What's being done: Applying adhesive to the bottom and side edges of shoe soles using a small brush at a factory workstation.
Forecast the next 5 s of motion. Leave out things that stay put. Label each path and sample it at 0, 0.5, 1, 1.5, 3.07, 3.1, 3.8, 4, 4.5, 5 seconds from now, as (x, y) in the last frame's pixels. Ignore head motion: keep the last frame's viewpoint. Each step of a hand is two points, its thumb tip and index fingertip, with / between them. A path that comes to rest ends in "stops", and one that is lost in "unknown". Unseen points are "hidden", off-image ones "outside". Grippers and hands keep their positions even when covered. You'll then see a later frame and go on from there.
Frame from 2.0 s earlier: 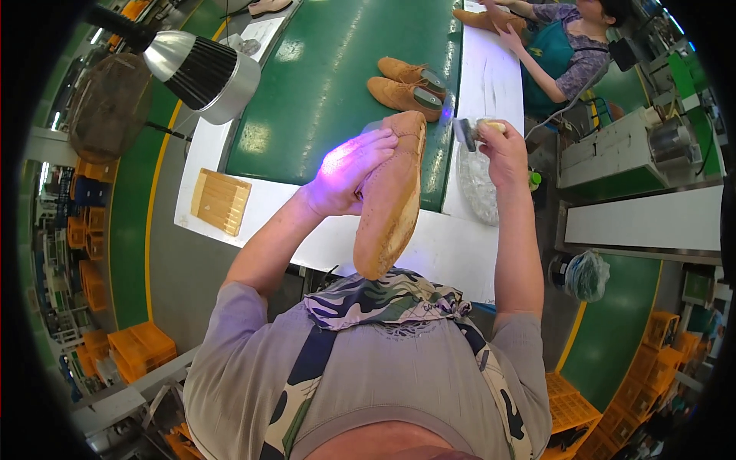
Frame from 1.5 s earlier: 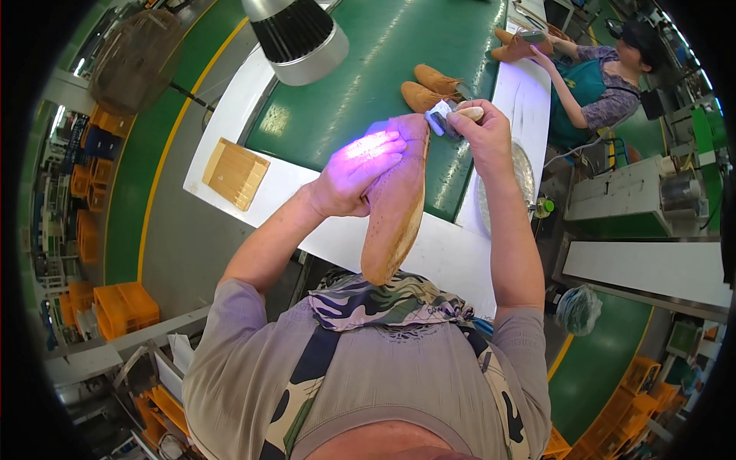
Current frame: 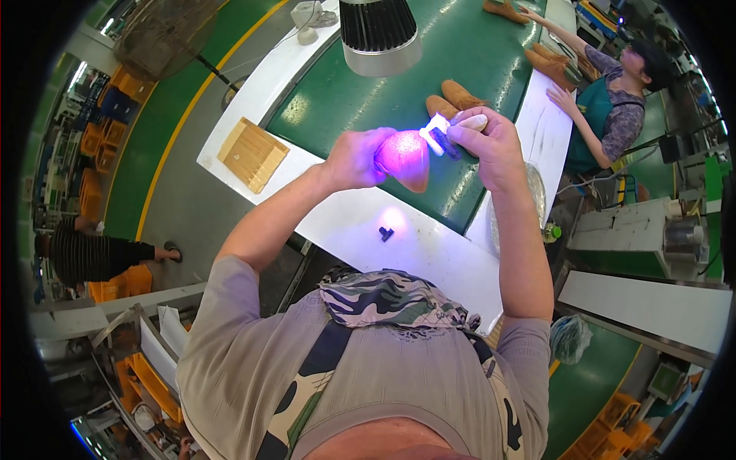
small adhesive brush: (445, 130) (447, 113) (430, 123) (405, 154) (409, 238) (407, 239) (346, 244) (314, 215) (297, 206) (324, 207)
tan suede shoe: (403, 159) (392, 181) (377, 192) (370, 202) (360, 252) (359, 254) (324, 263) (284, 271) (147, 402) (176, 395)
left hand: (390, 169)/(399, 137) (374, 201)/(391, 176) (368, 192)/(387, 178) (364, 183)/(388, 178) (334, 241)/(357, 230) (334, 242)/(356, 231) (293, 267)/(312, 243) (251, 287)/(266, 258) (139, 405)/(140, 396) (159, 402)/(165, 402)
right hand: (455, 131)/(457, 120) (452, 114)/(458, 108) (435, 122)/(442, 118) (414, 153)/(420, 148) (416, 238)/(425, 227) (416, 239)/(424, 228) (352, 243)/(358, 233) (320, 216)/(324, 208) (301, 203)/(303, 195) (328, 205)/(330, 197)

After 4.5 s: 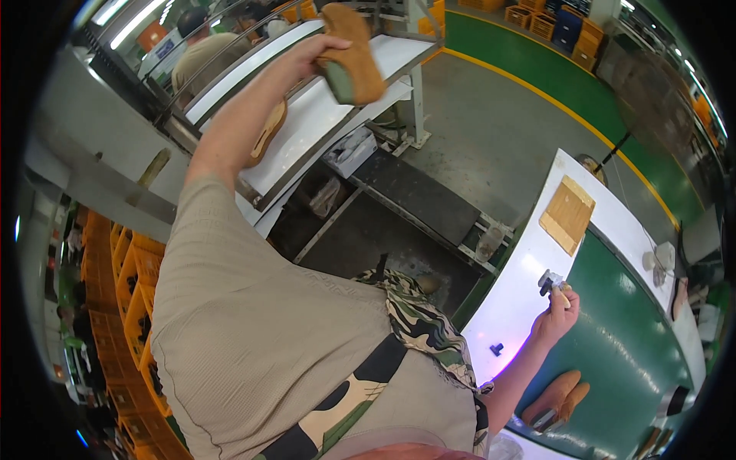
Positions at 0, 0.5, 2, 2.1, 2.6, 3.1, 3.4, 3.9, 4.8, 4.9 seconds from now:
small adhesive brush: (553, 286) (549, 312) (549, 318) (544, 312) (543, 335) (534, 357) (527, 396) outside outside (492, 453)
tan suede shoe: (351, 55) (338, 87) (297, 80) (293, 79) (304, 79) (319, 83) (301, 86) (316, 63) hidden hidden
left hand: (350, 43)/(356, 47) (332, 66)/(327, 71) (284, 86)/(270, 82) (303, 87)/(290, 83) (304, 79)/(293, 81) (320, 96)/(314, 108) (332, 96)/(323, 89) (307, 75)/(305, 53) (534, 376)/(523, 362) (540, 391)/(524, 376)
right hand: (556, 291)/(562, 294) (550, 315)/(556, 318) (548, 324)/(556, 327) (545, 322)/(553, 324) (543, 341)/(550, 341) (535, 361)/(538, 364) (526, 400)/(527, 402) outside outside (488, 455)/(485, 457)

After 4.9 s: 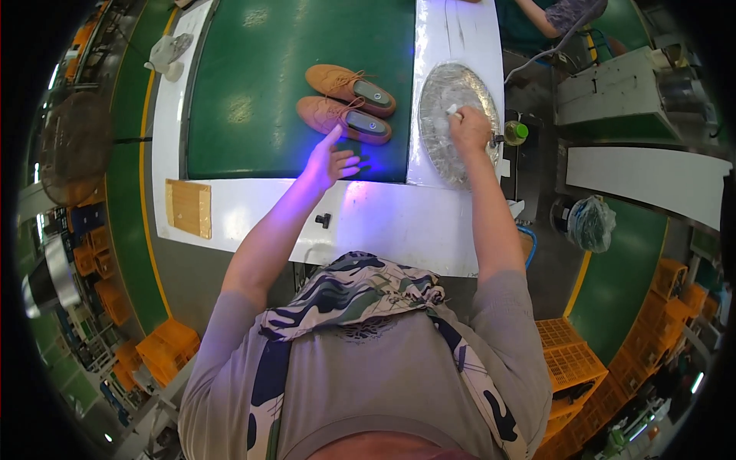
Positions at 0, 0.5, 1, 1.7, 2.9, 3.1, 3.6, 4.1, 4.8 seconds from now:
small adhesive brush: (454, 112) (461, 140) (468, 143) (455, 114) (280, 110) (238, 129) (228, 170) (215, 213) (212, 189)
tan suede shoe: (344, 120) (340, 123) (339, 130) (336, 143) (234, 241) (216, 280) (214, 295) (218, 279) (237, 256)
left hand: (336, 128)/(341, 145) (355, 130)/(361, 134) (341, 147)/(344, 140) (335, 152)/(338, 147) (256, 208)/(225, 181) (237, 236)/(203, 219) (229, 250)/(195, 242) (228, 242)/(198, 230) (258, 264)/(244, 227)
right hand: (458, 116)/(464, 115) (463, 146)/(469, 146) (464, 148)/(470, 148) (462, 116)/(466, 115) (280, 107)/(291, 95) (237, 125)/(247, 111) (228, 168)/(231, 154) (216, 210)/(220, 195) (213, 184)/(214, 170)

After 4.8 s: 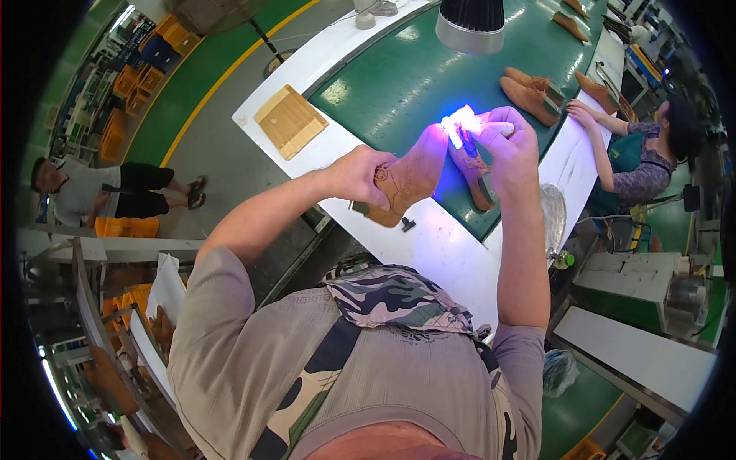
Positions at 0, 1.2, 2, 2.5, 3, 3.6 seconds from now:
small adhesive brush: (468, 127) (450, 158) (499, 188) (501, 200) (488, 199) (449, 197)
tan suede shoe: (408, 178) (405, 186) (449, 178) (439, 188) (419, 194) (388, 206)
left hand: (385, 202)/(399, 169) (398, 177)/(419, 164) (449, 157)/(459, 155) (429, 168)/(443, 172) (403, 175)/(423, 173) (364, 198)/(390, 182)
right hand: (476, 126)/(483, 121) (455, 160)/(465, 157) (502, 193)/(514, 190) (508, 203)/(521, 201) (498, 204)/(513, 203) (458, 198)/(473, 192)

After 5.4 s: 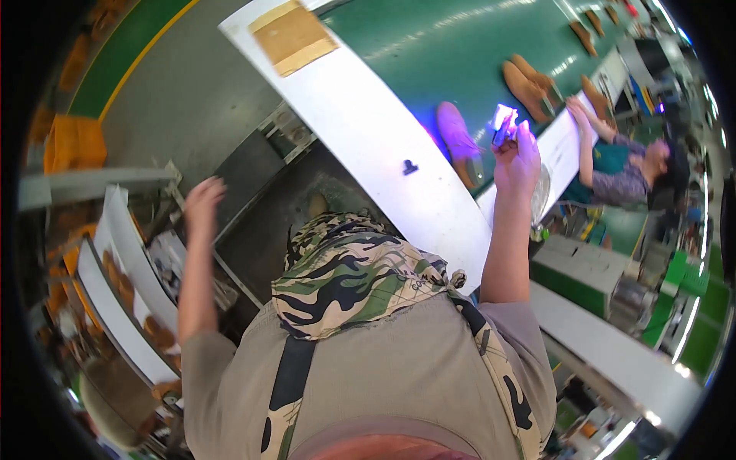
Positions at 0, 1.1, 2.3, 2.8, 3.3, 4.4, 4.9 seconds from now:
small adhesive brush: (505, 124) (549, 173) (500, 88) (513, 98) (529, 85) (476, 116) (477, 158)
tan suede shoe: (459, 143) (499, 112) (506, 103) (504, 104) (473, 106) (455, 110) (427, 134)
left hand: (210, 201)/(210, 194) (473, 115)/(481, 108) (466, 106)/(495, 73) (461, 98)/(491, 73) (429, 125)/(452, 100) (433, 86)/(440, 97) (408, 104)/(413, 111)
right hand: (517, 122)/(510, 127) (552, 172)/(552, 175) (505, 89)/(509, 88) (520, 99)/(522, 96) (536, 88)/(540, 89) (481, 118)/(491, 119) (483, 162)/(496, 159)

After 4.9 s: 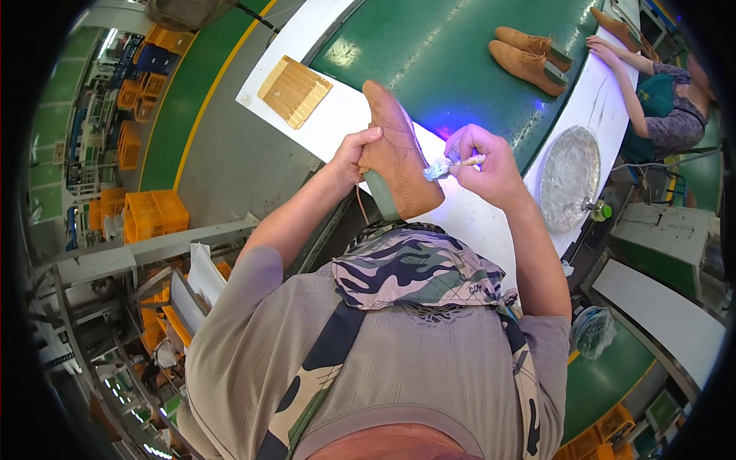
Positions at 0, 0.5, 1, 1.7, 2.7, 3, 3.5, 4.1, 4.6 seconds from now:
small adhesive brush: (446, 167) (472, 187) (460, 175) (374, 167) (582, 188) (573, 172) (583, 156) (552, 175) (567, 190)
tan suede shoe: (398, 155) (399, 168) (388, 174) (255, 240) hidden hidden hidden hidden hidden
tan suede shoe: (527, 67) (527, 67) (527, 67) (527, 67) (527, 67) (527, 67) (527, 67) (524, 85) (520, 94)
left hand: (379, 130)/(401, 129) (372, 145)/(395, 139) (352, 163)/(378, 142) (260, 253)/(247, 229) (277, 200)/(266, 184) (387, 169)/(386, 139) (527, 75)/(511, 88) (522, 88)/(522, 89) (506, 99)/(506, 100)
right hand: (457, 168)/(471, 160) (481, 189)/(494, 185) (461, 172)/(471, 167) (378, 156)/(379, 157) (579, 190)/(583, 189) (574, 175)/(575, 175) (583, 160)/(583, 162) (554, 180)/(558, 180) (562, 191)/(565, 193)

